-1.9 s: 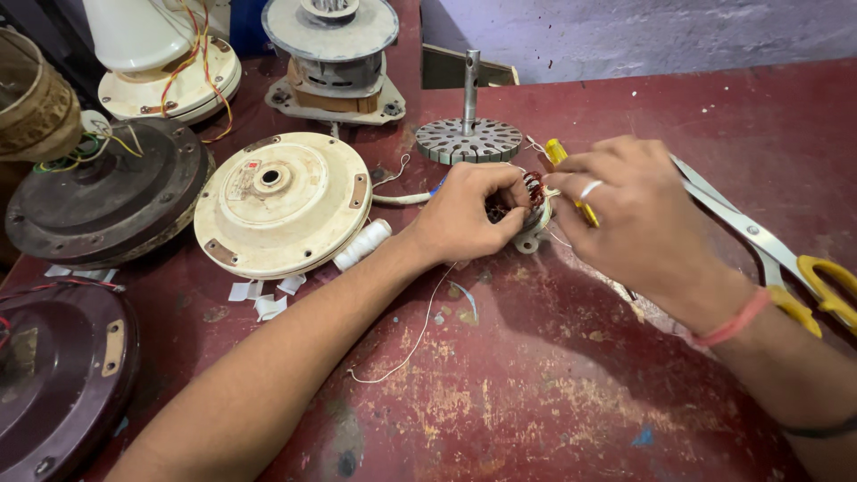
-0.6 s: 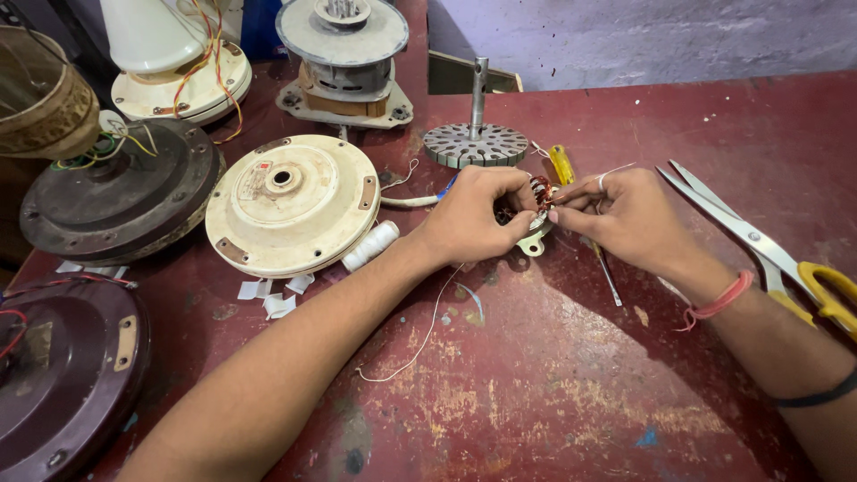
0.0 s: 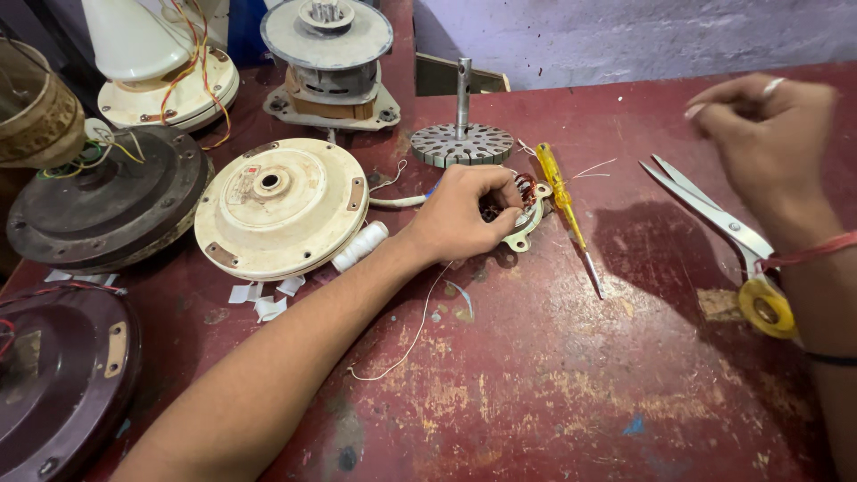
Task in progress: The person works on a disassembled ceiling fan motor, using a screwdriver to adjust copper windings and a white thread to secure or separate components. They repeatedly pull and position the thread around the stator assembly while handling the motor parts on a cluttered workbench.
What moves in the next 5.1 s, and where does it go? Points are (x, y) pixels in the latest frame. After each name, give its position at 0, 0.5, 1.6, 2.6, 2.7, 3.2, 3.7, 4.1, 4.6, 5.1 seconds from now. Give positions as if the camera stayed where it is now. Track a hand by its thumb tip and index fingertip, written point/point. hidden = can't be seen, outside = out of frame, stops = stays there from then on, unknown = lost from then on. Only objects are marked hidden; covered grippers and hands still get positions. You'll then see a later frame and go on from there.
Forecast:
white binding thread: (422, 325) (421, 325) (417, 322) (418, 321) (417, 319) (416, 316) (413, 307) (398, 278) stops
left hand: (512, 210)/(508, 209) (514, 211)/(510, 210) (513, 210)/(511, 208) (518, 211)/(515, 208) (518, 211)/(513, 208) (518, 210)/(513, 208) (514, 192)/(522, 185) (457, 141)/(479, 134) (461, 155)/(478, 153) (483, 216)/(498, 206)
right hand: (700, 98)/(692, 103) (570, 198)/(563, 184) (598, 168)/(593, 159) (573, 204)/(568, 194) (553, 214)/(548, 201) (632, 144)/(629, 135) (677, 135)/(673, 149) (524, 245)/(516, 234) (493, 246)/(507, 246) (512, 241)/(515, 229)

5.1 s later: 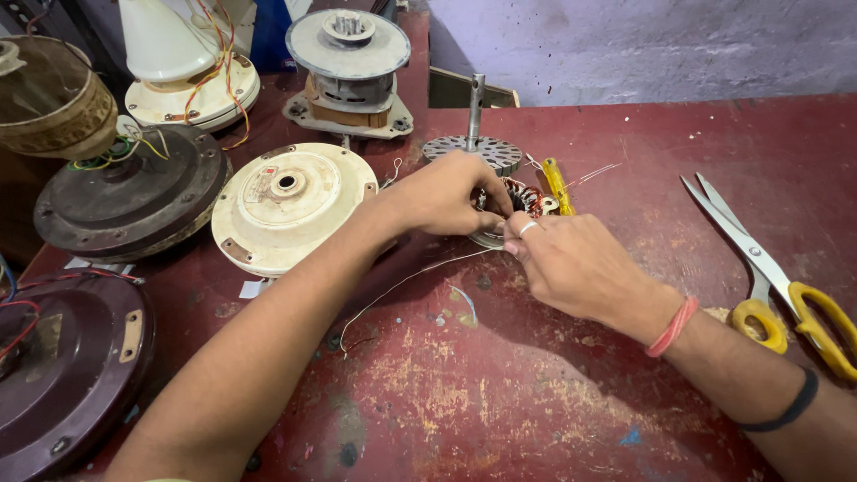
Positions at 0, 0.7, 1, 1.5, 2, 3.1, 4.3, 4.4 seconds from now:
white binding thread: (406, 278) (431, 284) (435, 283) (436, 298) (444, 293) (435, 295) (537, 337) (538, 336)
left hand: (490, 223)/(505, 213) (514, 220)/(518, 210) (516, 220)/(522, 208) (523, 213)/(520, 210) (526, 210)/(521, 208) (513, 220)/(514, 211) (518, 224)/(526, 209) (520, 226)/(528, 212)
right hand: (518, 247)/(521, 236) (526, 256)/(521, 241) (518, 266)/(528, 263) (507, 292)/(491, 288) (495, 295)/(485, 284) (502, 314)/(488, 310) outside/(569, 476) outside/(561, 475)

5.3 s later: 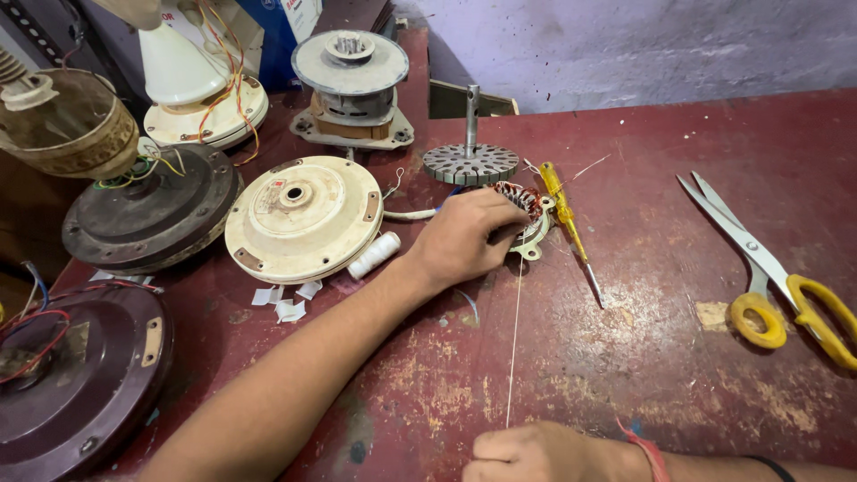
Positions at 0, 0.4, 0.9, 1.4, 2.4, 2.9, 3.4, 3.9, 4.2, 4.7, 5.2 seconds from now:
white binding thread: (514, 341) (506, 331) (497, 335) (516, 262) (509, 263) (509, 260) (549, 246) (545, 242) (544, 240) (538, 234) (532, 232)
thin copper wire needle: hidden hidden (477, 466) (561, 203) (547, 233) (547, 229) (545, 222) (543, 226) (540, 224) stops
left hand: (513, 234)/(525, 217) (510, 222)/(522, 207) (510, 257)/(531, 240) (463, 192)/(484, 176) (495, 203)/(504, 198) (497, 207)/(507, 201) (500, 209)/(511, 205) (510, 225)/(532, 211) (511, 224)/(530, 205) (507, 213)/(526, 192) (512, 222)/(540, 190)
right hand: outside outside (504, 440)/(514, 456) (578, 198)/(577, 203) (557, 235)/(554, 237) (557, 229)/(553, 228) (560, 233)/(556, 223) (553, 237)/(553, 228) (556, 237)/(552, 227) (551, 237)/(548, 228) (547, 235)/(542, 219)

